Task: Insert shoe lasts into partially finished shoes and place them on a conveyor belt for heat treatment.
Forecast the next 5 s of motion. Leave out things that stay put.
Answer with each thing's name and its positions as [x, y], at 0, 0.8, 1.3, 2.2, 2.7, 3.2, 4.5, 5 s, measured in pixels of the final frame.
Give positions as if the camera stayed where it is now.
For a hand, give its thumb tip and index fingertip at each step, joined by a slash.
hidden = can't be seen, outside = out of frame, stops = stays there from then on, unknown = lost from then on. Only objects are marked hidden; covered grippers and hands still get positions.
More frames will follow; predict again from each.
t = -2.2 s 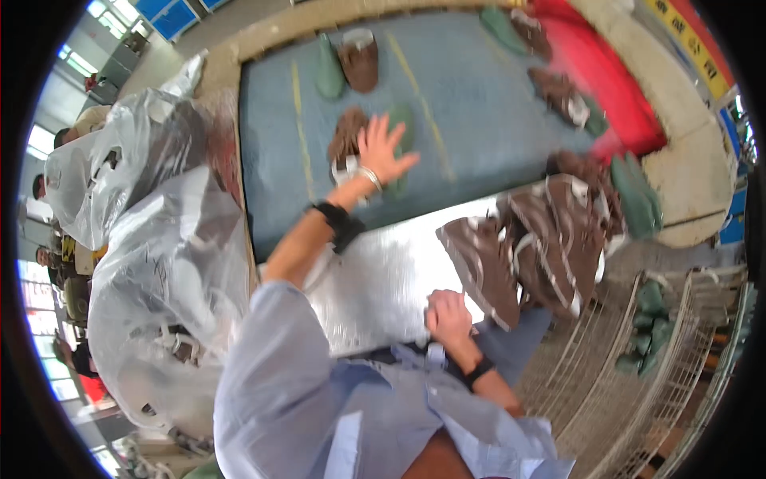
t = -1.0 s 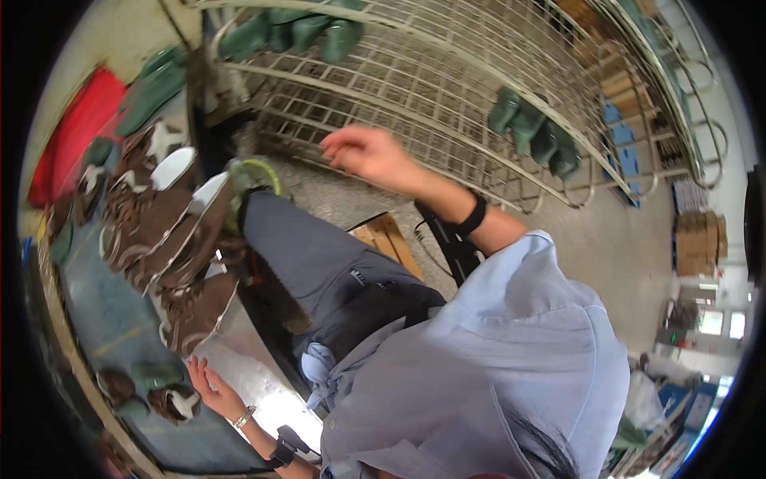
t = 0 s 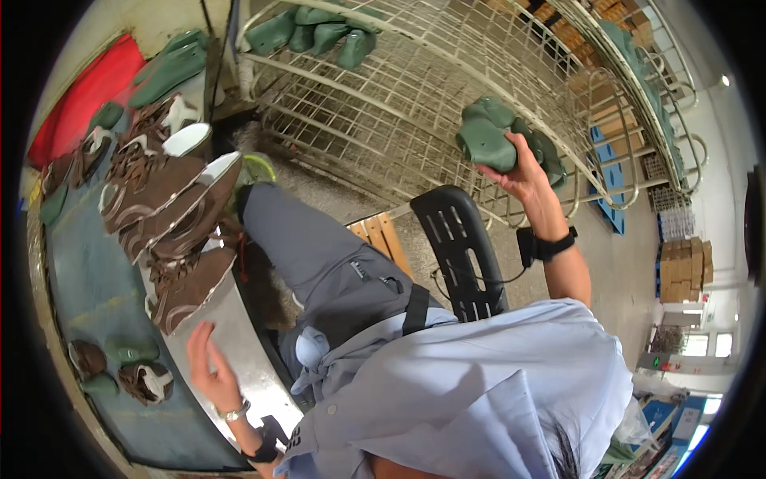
green shoe last: [486, 138] [236, 407] [245, 416] [254, 421] [253, 429] [251, 421] [244, 418] [244, 423]
green shoe last: [356, 47] [356, 47] [356, 47] [356, 47] [359, 45] [364, 54] [220, 395] [167, 296]
brown lace-up shoe upper: [187, 285] [187, 285] [179, 298] [202, 320] [200, 317] [200, 317] [200, 317] [194, 308]
left hand: [213, 343]/[210, 326] [240, 405]/[232, 396] [251, 408]/[243, 417] [243, 429]/[236, 435] [245, 432]/[231, 438] [246, 427]/[235, 434] [252, 417]/[242, 427] [265, 318]/[238, 311]
right hand: [506, 131]/[491, 137] [270, 302]/[248, 286] [201, 320]/[179, 308] [223, 283]/[210, 298] [348, 60]/[367, 52] [371, 57]/[372, 61] [264, 386]/[229, 368] [209, 287]/[208, 265]

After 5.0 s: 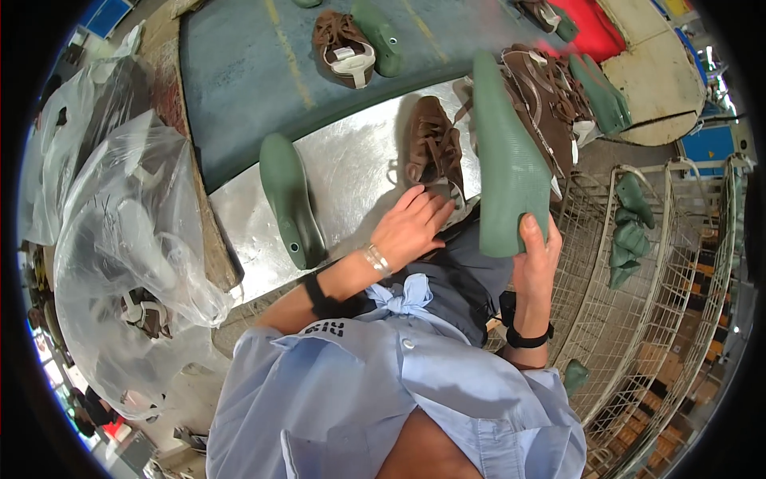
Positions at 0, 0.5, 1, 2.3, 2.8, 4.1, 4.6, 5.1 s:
green shoe last: [510, 162] [429, 147] stops
brown lace-up shoe upper: [433, 150] [377, 149] [362, 152] [392, 167] [380, 161] [358, 158] [378, 147] [378, 147]
brown lace-up shoe upper: hidden hidden hidden hidden hidden [128, 116] [331, 214] [269, 210]
left hand: [434, 235]/[444, 209] [387, 218]/[396, 194] [385, 224]/[386, 196] [101, 98]/[86, 95] outside [213, 49]/[217, 10] [280, 145]/[350, 130] [213, 171]/[256, 148]
right hand: [528, 219]/[515, 197] [439, 195]/[458, 167] [397, 218]/[391, 190] [419, 230]/[422, 193] [421, 227]/[422, 190] [395, 215]/[400, 174] [376, 291]/[372, 194] [331, 281]/[312, 242]

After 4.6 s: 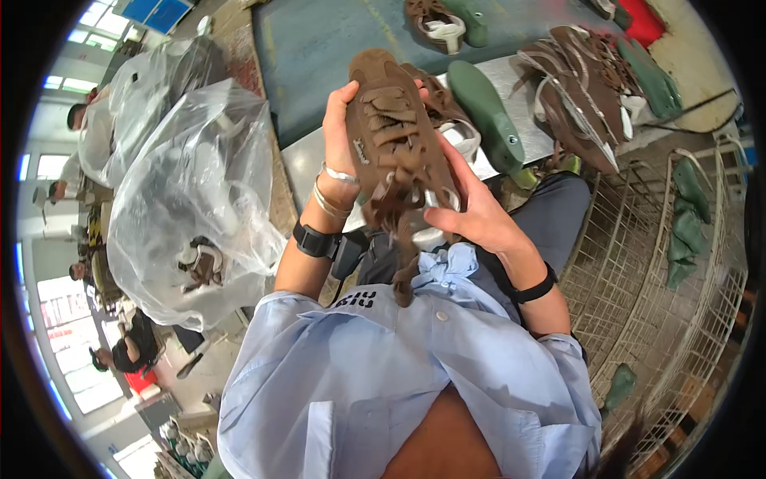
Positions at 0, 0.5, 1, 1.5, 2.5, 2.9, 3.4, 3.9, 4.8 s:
brown lace-up shoe upper: [395, 144] [337, 154] [344, 150] [364, 132] [377, 130] [378, 122] [382, 124] stops
left hand: [353, 80]/[414, 78] [289, 115]/[330, 100] [304, 112]/[336, 103] [316, 156]/[306, 147] [372, 148]/[365, 125] [372, 183]/[362, 161] [384, 143]/[389, 134] [386, 143]/[390, 136] [374, 169]/[372, 158]
right hand: [431, 212]/[434, 136] [389, 217]/[375, 171] [382, 196]/[378, 182] [367, 180]/[364, 169] [406, 178]/[401, 169] [414, 182]/[406, 170] [418, 176]/[418, 157] [418, 182]/[404, 166] [432, 192]/[432, 186]

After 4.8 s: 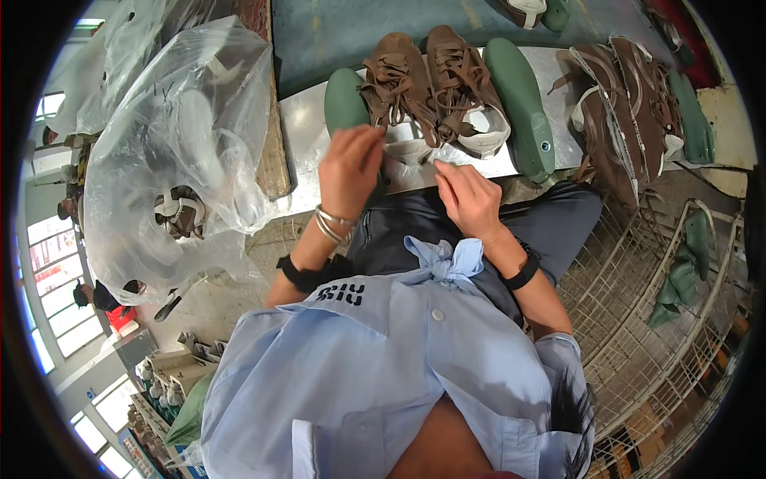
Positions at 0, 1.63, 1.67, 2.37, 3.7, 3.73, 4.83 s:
green shoe last: [346, 110] [346, 110] [346, 110] [346, 110] [321, 47] [317, 45] [288, 15]
brown lace-up shoe upper: [400, 96] [396, 81] [396, 81] [399, 76] [377, 65] [376, 65] [325, 31]
left hand: [378, 142]/[378, 129] [402, 138]/[401, 140] [403, 139]/[401, 140] [413, 147]/[404, 109] [347, 100]/[309, 71] [342, 94]/[304, 67] [309, 41]/[282, 24]
right hand: [439, 177]/[440, 171] [423, 121]/[423, 132] [424, 121]/[423, 132] [468, 142]/[472, 117] [375, 125]/[374, 98] [373, 127]/[372, 98] [513, 169]/[507, 147]

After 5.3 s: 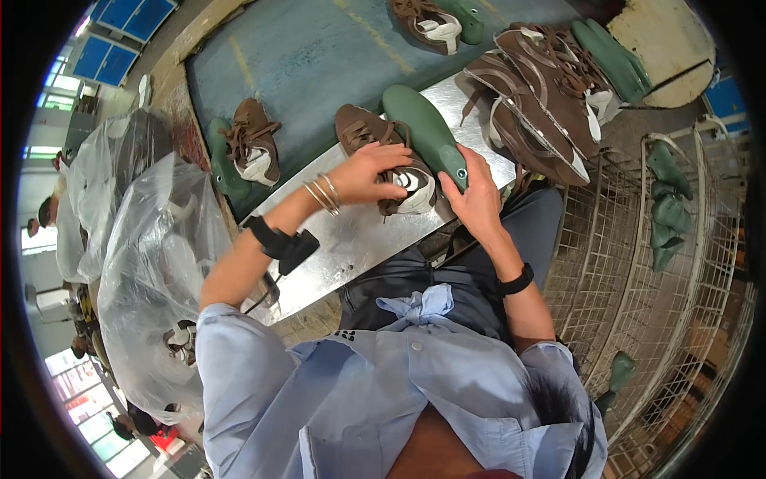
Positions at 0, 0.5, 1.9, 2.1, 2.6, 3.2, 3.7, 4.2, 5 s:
green shoe last: [427, 134] [446, 134] [200, 68] [198, 67] [209, 73] stops
brown lace-up shoe upper: [383, 156] [397, 154] [236, 72] [231, 68] [212, 56] [222, 48] stops
brown lace-up shoe upper: [254, 141] [254, 141] [254, 141] [254, 141] [254, 141] [254, 141] [265, 124] [237, 118] [255, 126]
left hand: [397, 192]/[411, 153] [424, 154]/[461, 116] [222, 64]/[201, 83] [210, 69]/[192, 84] [249, 66]/[242, 55] [256, 109]/[241, 92] [283, 136]/[273, 118] [305, 127]/[296, 110] [343, 235]/[338, 213]
right hand: [448, 176]/[464, 145] [504, 162]/[499, 150] [503, 178]/[507, 181] [503, 177]/[507, 178] [503, 179]/[504, 176] [494, 167]/[488, 157] [492, 163]/[486, 157] [498, 161]/[493, 153] [478, 157]/[472, 150]

